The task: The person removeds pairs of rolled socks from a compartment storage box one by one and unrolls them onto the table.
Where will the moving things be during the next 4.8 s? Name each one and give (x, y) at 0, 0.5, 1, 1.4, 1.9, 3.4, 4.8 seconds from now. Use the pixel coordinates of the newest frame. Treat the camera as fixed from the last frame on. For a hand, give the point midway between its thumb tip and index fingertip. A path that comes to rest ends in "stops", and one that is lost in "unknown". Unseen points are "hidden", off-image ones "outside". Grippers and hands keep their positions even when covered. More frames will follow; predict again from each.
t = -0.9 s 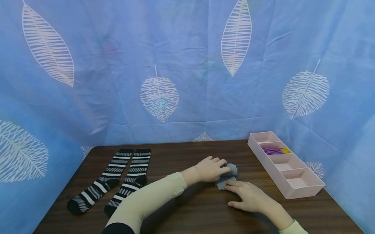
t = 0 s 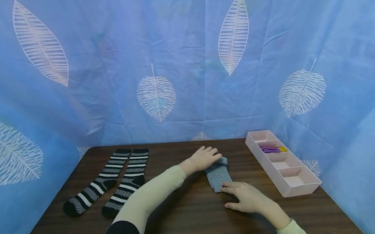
gray sock with blue label: (219, 174) (217, 173) (214, 173) (212, 173) (208, 174) (196, 175) (162, 175)
left hand: (222, 159) (221, 159) (216, 154) (213, 155) (204, 149) (182, 186) (159, 203)
right hand: (226, 197) (226, 198) (227, 199) (227, 201) (229, 202) (217, 170) (169, 161)

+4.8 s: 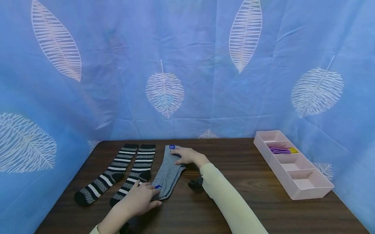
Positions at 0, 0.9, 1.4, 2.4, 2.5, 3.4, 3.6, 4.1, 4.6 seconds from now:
gray sock with blue label: (169, 172) (168, 170) (169, 167) (181, 161) (185, 161) (196, 172) (195, 174) (195, 174) (198, 166)
gray sock with blue label: (170, 185) (173, 164) stops
left hand: (165, 198) (161, 194) (162, 187) (175, 182) (180, 183) (197, 199) (196, 203) (190, 196) (179, 185)
right hand: (176, 158) (177, 153) (176, 151) (189, 144) (192, 145) (200, 156) (199, 157) (206, 157) (224, 165)

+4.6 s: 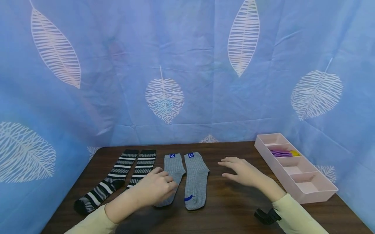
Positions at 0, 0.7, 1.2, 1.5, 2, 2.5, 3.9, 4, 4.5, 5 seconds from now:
purple, pink and yellow sock: (284, 153) (284, 153) (284, 153) (284, 153) (284, 153) (284, 153) (285, 151) (286, 150) (294, 145) (279, 146)
left hand: (179, 190) (210, 189) (239, 178) (256, 171) (274, 160) (282, 154) (281, 156) (282, 155) (288, 151) (275, 149)
right hand: (225, 169) (276, 188) (300, 191) (306, 195) (311, 194) stops

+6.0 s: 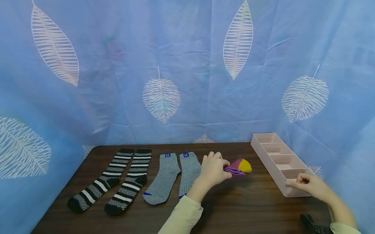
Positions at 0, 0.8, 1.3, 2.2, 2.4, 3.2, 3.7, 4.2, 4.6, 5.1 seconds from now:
purple, pink and yellow sock: (238, 167) (234, 176) (233, 182) (227, 181) (226, 180) (223, 179) (223, 177) (224, 176) (223, 175) (222, 173)
left hand: (236, 170) (232, 179) (233, 185) (231, 216) (231, 218) (230, 217) stops
right hand: (299, 185) (273, 175) (250, 180) (238, 179) (235, 176) (227, 167) (225, 163) (223, 160) (220, 156) (218, 153)

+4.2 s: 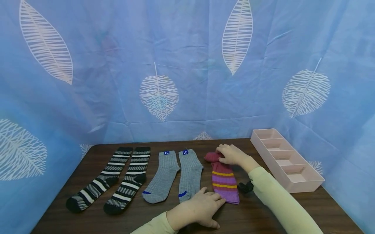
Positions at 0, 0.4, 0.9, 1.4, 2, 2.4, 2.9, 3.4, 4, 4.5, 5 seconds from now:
purple, pink and yellow sock: (223, 174) (222, 173) (222, 171) (221, 169) (220, 167) (220, 167) (222, 170) (225, 170) (231, 171) (240, 175) (236, 178)
left hand: (228, 215) (228, 215) (228, 215) (228, 214) (228, 214) (226, 216) (229, 217) (225, 211) (220, 198) (225, 180) (224, 165)
right hand: (222, 157) (220, 153) (218, 150) (216, 151) (214, 146) (220, 139) (214, 148) (228, 150) (246, 159) (257, 171) (264, 181)

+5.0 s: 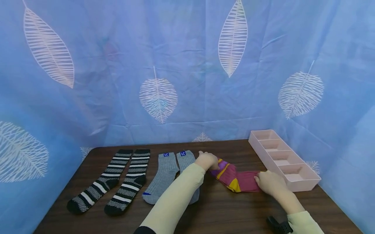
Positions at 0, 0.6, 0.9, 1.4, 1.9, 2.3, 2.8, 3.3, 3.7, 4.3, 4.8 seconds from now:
purple, pink and yellow sock: (234, 178) (227, 175) (223, 176) (219, 177) (217, 176) (218, 176) (217, 176) (217, 176) (218, 176) (228, 168) (240, 169)
left hand: (222, 166) (221, 159) (219, 157) (217, 154) (217, 153) (216, 152) (213, 150) (215, 148) (216, 149) (220, 145) (234, 147)
right hand: (262, 181) (250, 198) (241, 205) (234, 211) (232, 208) (231, 206) (232, 206) (232, 205) (232, 203) (245, 197) (257, 197)

